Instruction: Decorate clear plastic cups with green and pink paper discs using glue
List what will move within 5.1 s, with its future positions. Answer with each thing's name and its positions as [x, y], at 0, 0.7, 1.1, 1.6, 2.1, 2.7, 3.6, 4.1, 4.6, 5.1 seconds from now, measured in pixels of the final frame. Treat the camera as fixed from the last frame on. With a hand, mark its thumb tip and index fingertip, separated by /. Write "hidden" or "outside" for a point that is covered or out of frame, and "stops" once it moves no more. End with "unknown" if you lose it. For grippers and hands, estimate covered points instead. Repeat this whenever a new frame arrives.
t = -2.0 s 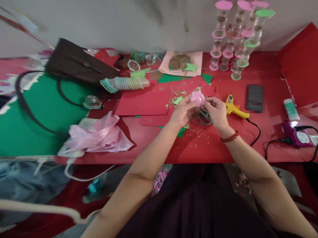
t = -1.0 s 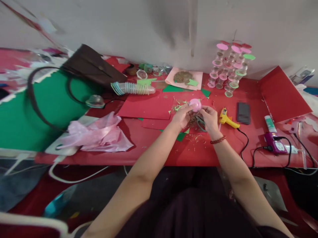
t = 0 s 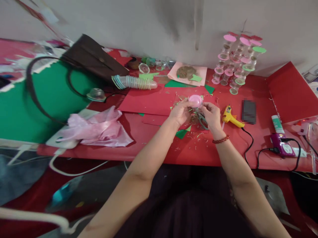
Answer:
left hand: [198, 104]/[194, 101] [199, 107]/[197, 99] [195, 102]/[195, 97] [195, 103]/[197, 95] [193, 98]/[194, 96] [197, 104]/[196, 97] [197, 100]/[193, 97] [191, 96]/[190, 99] [195, 97]/[192, 100] [195, 100]/[193, 101]
right hand: [199, 105]/[199, 106] [202, 103]/[201, 105] [202, 101]/[201, 105] [203, 100]/[202, 104] [203, 100]/[203, 105] [202, 104]/[201, 104] stops

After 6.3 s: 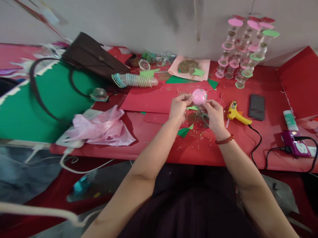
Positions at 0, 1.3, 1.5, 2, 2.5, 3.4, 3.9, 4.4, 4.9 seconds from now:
clear plastic cup with pink disc: [200, 97] [196, 97] [193, 96] [188, 90] [188, 91] [186, 93] [185, 92] [186, 91] [187, 91]
grey-green handled scissors: [204, 116] [204, 116] [205, 114] [205, 105] [210, 98] [206, 102] [206, 102] [209, 100] [203, 100]
left hand: [195, 97]/[193, 97] [199, 99]/[194, 92] [196, 97]/[191, 91] [191, 92]/[186, 86] [188, 93]/[185, 88] [185, 94]/[184, 84] [183, 95]/[183, 83] [183, 89]/[181, 86] [183, 84]/[184, 78]
right hand: [202, 103]/[203, 103] [203, 105]/[201, 106] [207, 117]/[210, 114] [206, 113]/[206, 106] [201, 109]/[206, 96] [204, 109]/[201, 99] [206, 111]/[201, 102] [202, 109]/[205, 97] [201, 109]/[201, 99]

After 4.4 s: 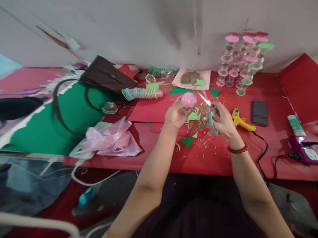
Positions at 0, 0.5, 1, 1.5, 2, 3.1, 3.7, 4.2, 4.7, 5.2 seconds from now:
clear plastic cup with pink disc: [189, 101] [190, 101] [190, 101] [187, 100] [189, 101] [207, 107] [205, 111] [205, 116] stops
grey-green handled scissors: [211, 108] [206, 109] [206, 109] [206, 111] [207, 112] [203, 125] stops
left hand: [186, 100]/[184, 97] [186, 95]/[187, 89] [186, 95]/[186, 89] [184, 98]/[184, 89] [185, 96]/[186, 91] [206, 115]/[204, 99] [206, 107]/[205, 106] [202, 109]/[204, 115] [198, 107]/[202, 108] [196, 100]/[201, 105]
right hand: [205, 117]/[207, 106] [204, 118]/[203, 108] [205, 116]/[202, 108] [205, 117]/[201, 112] [208, 118]/[210, 110] [208, 107]/[205, 103] [207, 108]/[204, 106] [207, 110]/[205, 115] [209, 111]/[207, 115] [211, 109]/[209, 112]

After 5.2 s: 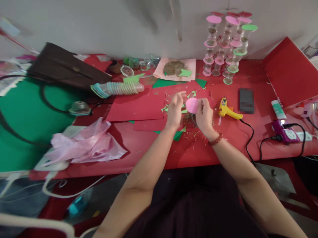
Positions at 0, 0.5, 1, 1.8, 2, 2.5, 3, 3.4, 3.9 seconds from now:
left hand: [180, 92]/[187, 97] [186, 95]/[184, 103] [187, 101]/[186, 102] unknown

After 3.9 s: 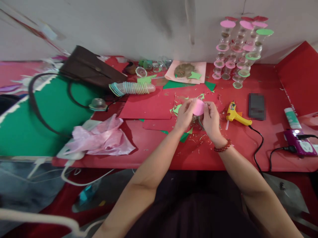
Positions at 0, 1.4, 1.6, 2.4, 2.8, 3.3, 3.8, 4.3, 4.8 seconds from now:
clear plastic cup with pink disc: [198, 108] [196, 105] [196, 104] [189, 101] [192, 102] [194, 103] [195, 103] [194, 102] [199, 104]
left hand: [197, 97]/[199, 105] [190, 94]/[196, 94] [192, 95]/[197, 103] [190, 96]/[190, 92] [195, 101]/[194, 93] [193, 98]/[195, 95] [196, 101]/[196, 97] [193, 98]/[193, 93] [195, 96]/[199, 92]
right hand: [204, 102]/[202, 107] [199, 113]/[195, 100] [194, 112]/[194, 102] [195, 103]/[200, 107] [199, 103]/[202, 103] [196, 107]/[204, 104] [198, 107]/[204, 104] [208, 99]/[206, 107] [196, 108]/[198, 98]

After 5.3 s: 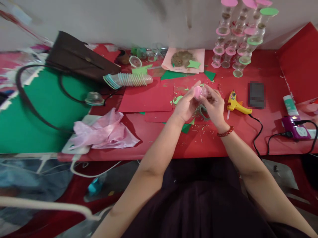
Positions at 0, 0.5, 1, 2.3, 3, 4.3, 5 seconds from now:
clear plastic cup with pink disc: [200, 93] [200, 93] [193, 103] [185, 90] [187, 90] [209, 100] [202, 99]
yellow hot glue gun: [237, 106] [237, 106] [237, 106] [235, 105] [241, 82] [231, 93] [230, 93]
left hand: [196, 84]/[200, 79] [186, 80]/[199, 80] [186, 80]/[200, 80] [182, 79]/[184, 78] [188, 85]/[187, 83] [212, 103]/[208, 95] [204, 99]/[203, 93]
right hand: [198, 96]/[200, 86] [195, 99]/[199, 89] [191, 106]/[189, 95] [241, 113]/[238, 104] [228, 80]/[230, 87] [216, 99]/[219, 98] [217, 97]/[217, 96]

